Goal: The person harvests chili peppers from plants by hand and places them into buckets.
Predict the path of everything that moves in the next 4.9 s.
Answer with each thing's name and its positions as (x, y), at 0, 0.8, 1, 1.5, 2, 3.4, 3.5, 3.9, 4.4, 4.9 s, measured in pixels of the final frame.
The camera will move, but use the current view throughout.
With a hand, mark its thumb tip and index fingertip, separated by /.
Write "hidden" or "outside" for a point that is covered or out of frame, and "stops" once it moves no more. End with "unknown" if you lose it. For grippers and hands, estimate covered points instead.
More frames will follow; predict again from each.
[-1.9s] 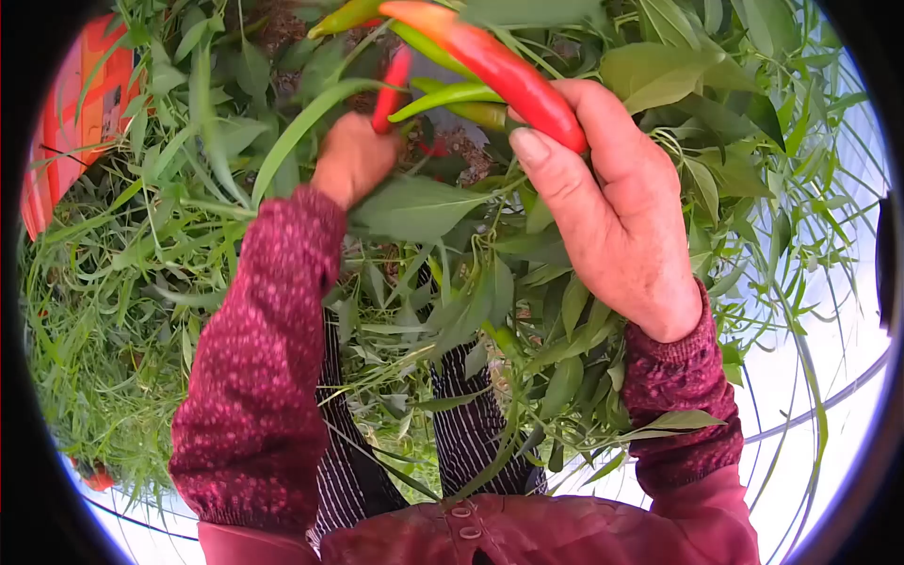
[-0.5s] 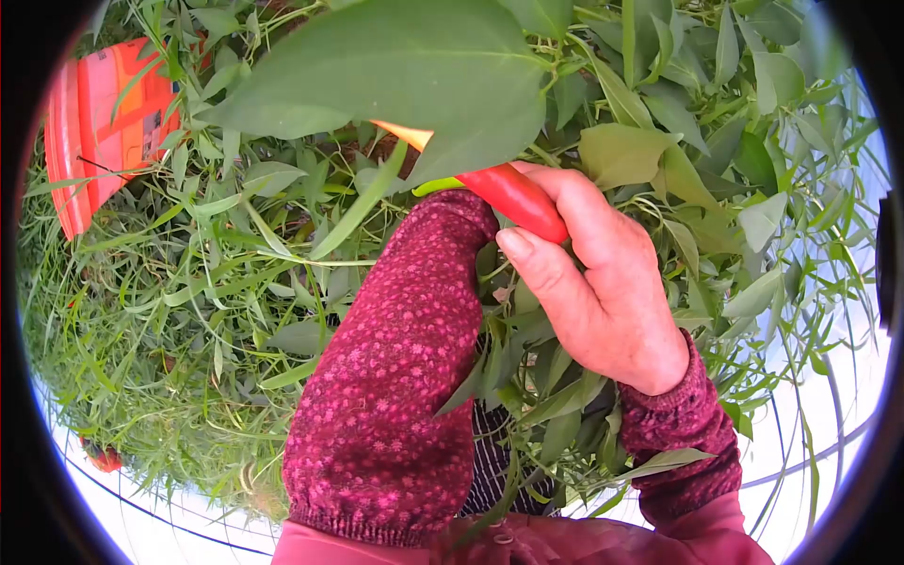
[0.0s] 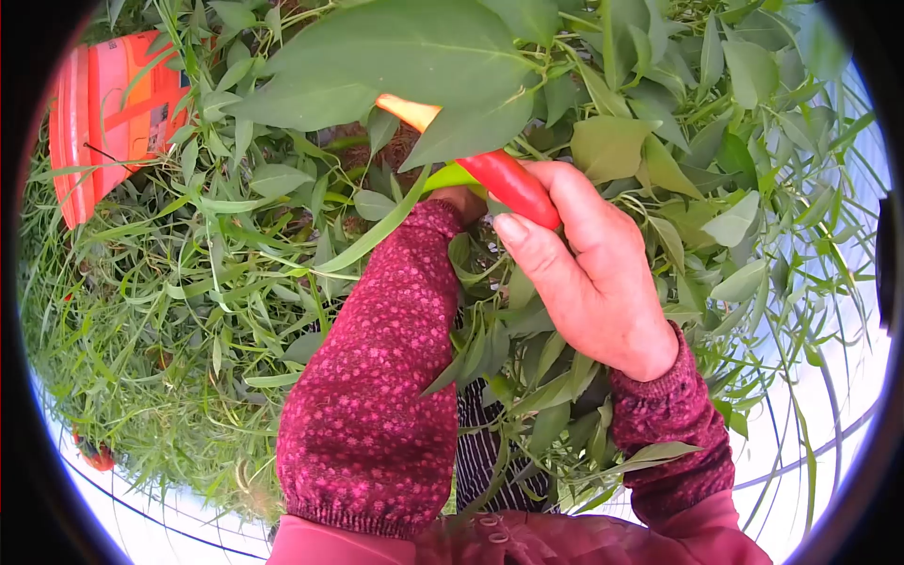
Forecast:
red chili with orange tip: (487, 167) (481, 137) (472, 142) (464, 155) (142, 204) hidden hidden hidden hidden hidden
bunch of red chilies: hidden (402, 130) (368, 163) (274, 267) (108, 212) hidden hidden hidden hidden hidden
left hand: (492, 171)/(488, 162) (448, 145)/(425, 135) (404, 146)/(399, 137) (290, 295)/(280, 259) (131, 241)/(128, 197) (380, 25)/(372, 27) (388, 22)/(380, 21) (409, 26)/(395, 18) outside (370, 29)/(372, 27)
right hand: (504, 228)/(506, 183) (491, 182)/(484, 154) (480, 179)/(477, 158) (472, 183)/(458, 170) (152, 277)/(159, 220) (404, 177)/(383, 130) (398, 169)/(388, 131) (399, 168)/(384, 125) (401, 175)/(386, 129) (407, 118)/(412, 101)

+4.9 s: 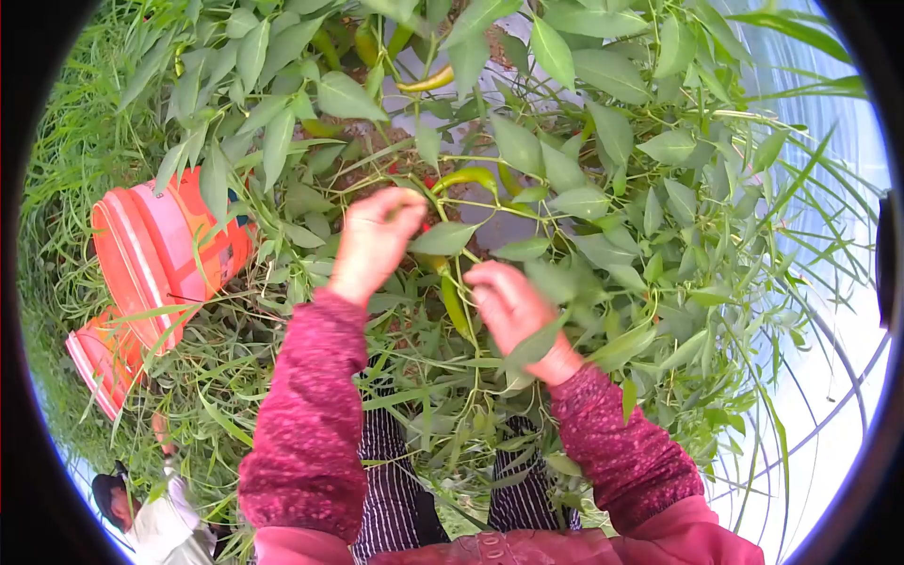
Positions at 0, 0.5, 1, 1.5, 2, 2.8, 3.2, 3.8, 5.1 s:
bunch of red chilies: hidden hidden (404, 248) (395, 266) (384, 288) (377, 275) (491, 261) (489, 271) (473, 291)
left hand: (421, 206)/(422, 202) (404, 220)/(404, 214) (405, 182)/(389, 171) (402, 195)/(397, 187) (394, 226)/(386, 225) (373, 235)/(383, 233) (515, 262)/(518, 239) (548, 304)/(547, 293) (534, 318)/(530, 313)
right hand: (477, 298)/(476, 278) (498, 254)/(488, 244) (452, 196)/(442, 187) (457, 194)/(447, 194) (482, 235)/(476, 227) (624, 190)/(634, 176) (594, 343)/(587, 295) (616, 233)/(608, 222) (596, 154)/(585, 139)

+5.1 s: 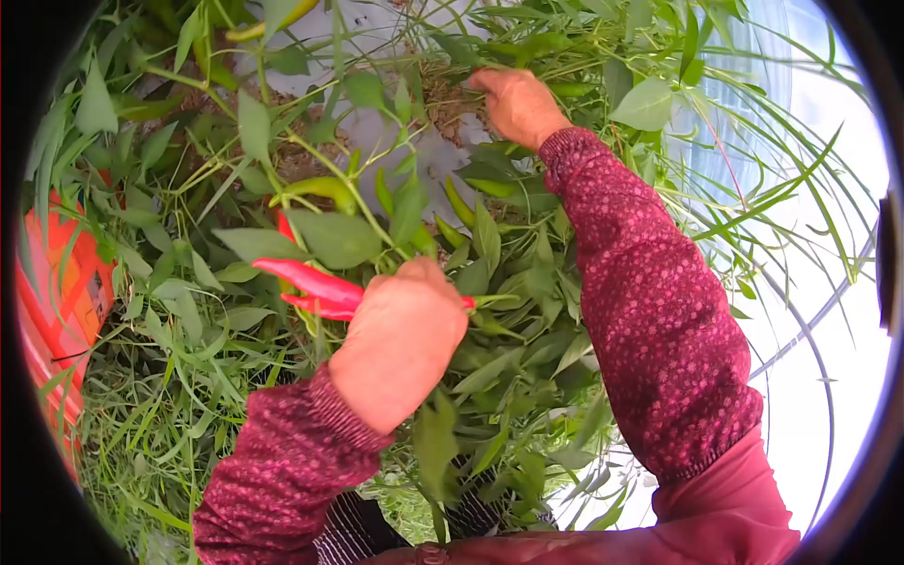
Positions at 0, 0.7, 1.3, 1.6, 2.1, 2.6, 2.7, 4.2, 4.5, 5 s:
bunch of red chilies: (339, 294) (334, 324) (327, 319) (327, 316) (336, 317) (330, 308) (321, 303) hidden hidden hidden
left hand: (425, 319)/(419, 312) (411, 348)/(410, 325) (411, 343)/(408, 325) (414, 341)/(409, 322) (418, 331)/(415, 314) (421, 328)/(414, 314) (426, 327)/(421, 319) (93, 275)/(76, 252) (343, 133)/(347, 118) (580, 114)/(578, 111)
right hand: (495, 92)/(481, 75) (458, 101)/(445, 85) (547, 130)/(544, 122) (538, 123)/(546, 125) (515, 83)/(517, 86) (501, 88)/(516, 81) (499, 92)/(515, 88) (465, 114)/(463, 97) (584, 93)/(593, 82) (573, 171)/(577, 169)

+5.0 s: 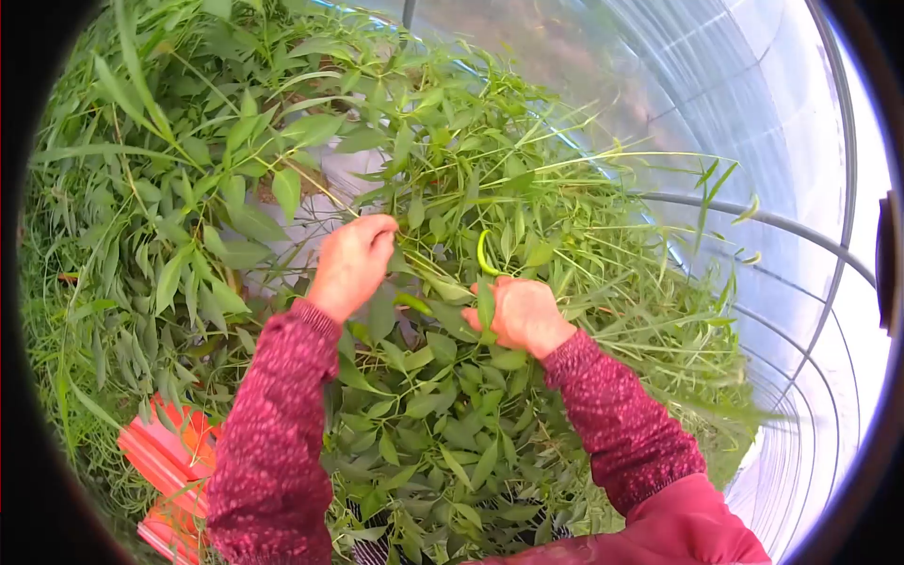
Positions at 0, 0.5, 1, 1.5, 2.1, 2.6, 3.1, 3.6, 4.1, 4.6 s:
red chili pepper: hidden hidden hidden (437, 182) (432, 188) (470, 212) (476, 299) (510, 244) (325, 348) hidden
left hand: (385, 234)/(388, 225) (501, 259)/(496, 231) (491, 270)/(491, 254) (492, 272)/(491, 255) (489, 278)/(491, 258) (492, 276)/(495, 249) (470, 315)/(472, 308) (508, 265)/(502, 250) (328, 352)/(332, 336) (237, 453)/(242, 448)
right hand: (472, 317)/(489, 299) (476, 338)/(482, 307) (458, 194)/(451, 194) (452, 184)/(451, 175) (446, 190)/(456, 184) (482, 219)/(495, 221) (490, 332)/(492, 324) (538, 287)/(541, 285) (441, 320)/(430, 309) (323, 385)/(309, 379)

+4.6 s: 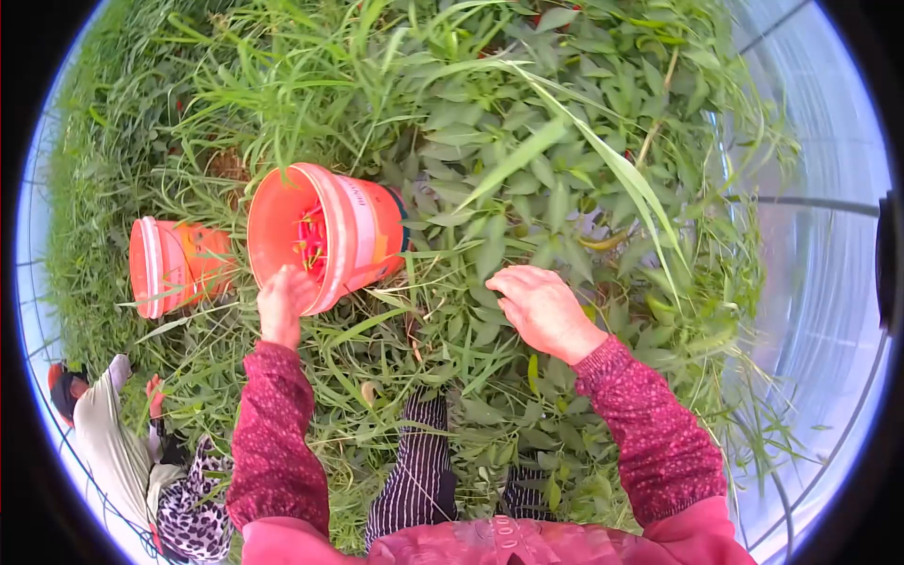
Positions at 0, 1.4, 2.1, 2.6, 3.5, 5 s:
orange plastic bucket: (326, 236) (273, 250) (205, 177) outside (293, 33) (311, 28)
left hand: (282, 266)/(294, 269) (253, 327)/(264, 316) (157, 258)/(171, 245) (149, 37)/(168, 34) (255, 77)/(262, 75) (457, 90)/(461, 89)
right hand: (505, 306)/(497, 284) (549, 361)/(542, 353) (551, 309)/(544, 305) (550, 277)/(548, 281) (490, 62)/(500, 38) (395, 148)/(399, 141)

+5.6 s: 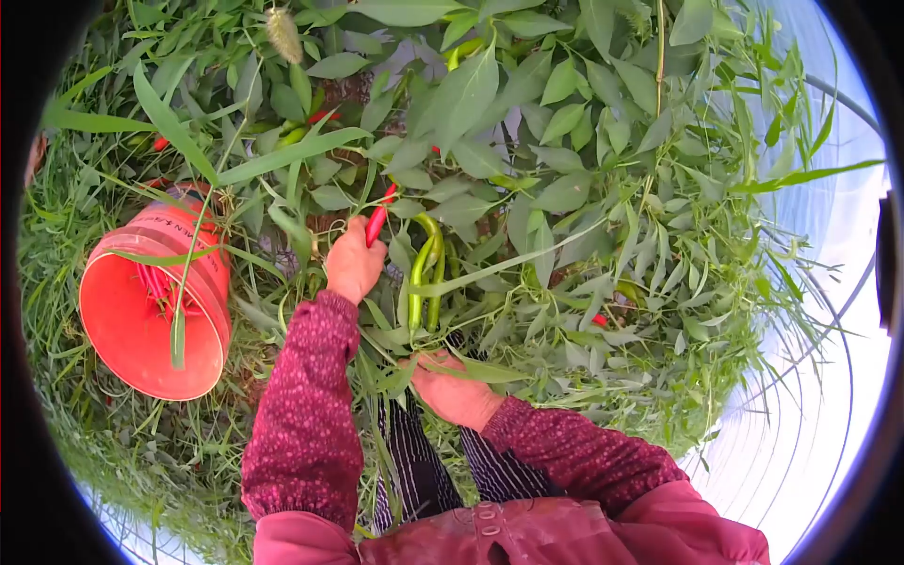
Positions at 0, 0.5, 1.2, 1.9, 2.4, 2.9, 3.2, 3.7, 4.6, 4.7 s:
red chili pepper: (379, 218) (376, 220) (371, 270) (366, 252) (342, 244) (161, 349) (153, 335) hidden hidden hidden
red chili pepper: hidden hidden (461, 135) (479, 143) (426, 192) (203, 389) hidden hidden hidden hidden
left hand: (376, 238)/(366, 219) (371, 249)/(358, 236) (371, 295)/(365, 284) (376, 275)/(363, 268) (360, 283)/(349, 276) (186, 372)/(183, 356) (165, 359)/(149, 344) (330, 107)/(338, 100) (298, 116)/(303, 109) (312, 128)/(315, 122)
right hand: (428, 385)/(413, 366) (448, 214)/(444, 198) (454, 149)/(451, 134) (469, 139)/(464, 134) (427, 260)/(430, 247) (266, 402)/(260, 366) (362, 156)/(374, 134) (384, 202)/(373, 163) (381, 210)/(373, 180) (385, 206)/(374, 177)

